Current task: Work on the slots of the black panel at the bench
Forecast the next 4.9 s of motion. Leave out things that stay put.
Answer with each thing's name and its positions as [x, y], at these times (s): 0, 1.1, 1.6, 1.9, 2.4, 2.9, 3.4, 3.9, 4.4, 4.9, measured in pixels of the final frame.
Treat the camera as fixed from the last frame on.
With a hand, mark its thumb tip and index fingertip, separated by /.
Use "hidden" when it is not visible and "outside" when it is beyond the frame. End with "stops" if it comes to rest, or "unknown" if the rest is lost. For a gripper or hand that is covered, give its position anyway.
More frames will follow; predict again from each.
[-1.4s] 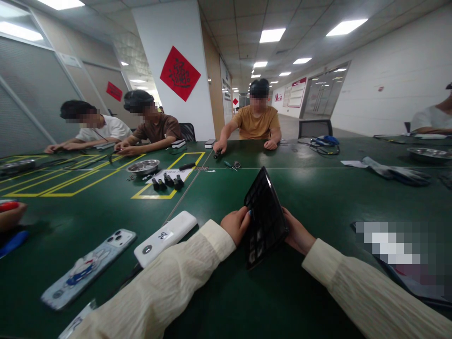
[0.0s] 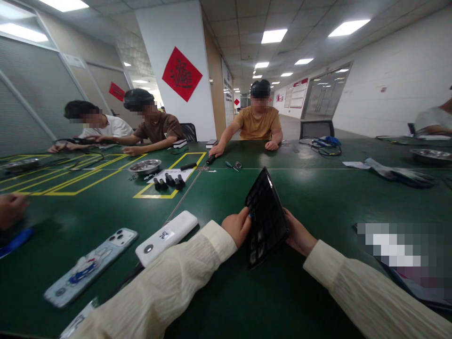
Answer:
left hand: [250, 217]/[249, 220] [248, 215]/[248, 229] [250, 215]/[249, 222] [250, 214]/[249, 222] [249, 213]/[251, 223] [249, 215]/[248, 222] [249, 214]/[250, 224] [248, 213]/[248, 228] [249, 214]/[248, 220] [250, 214]/[249, 224]

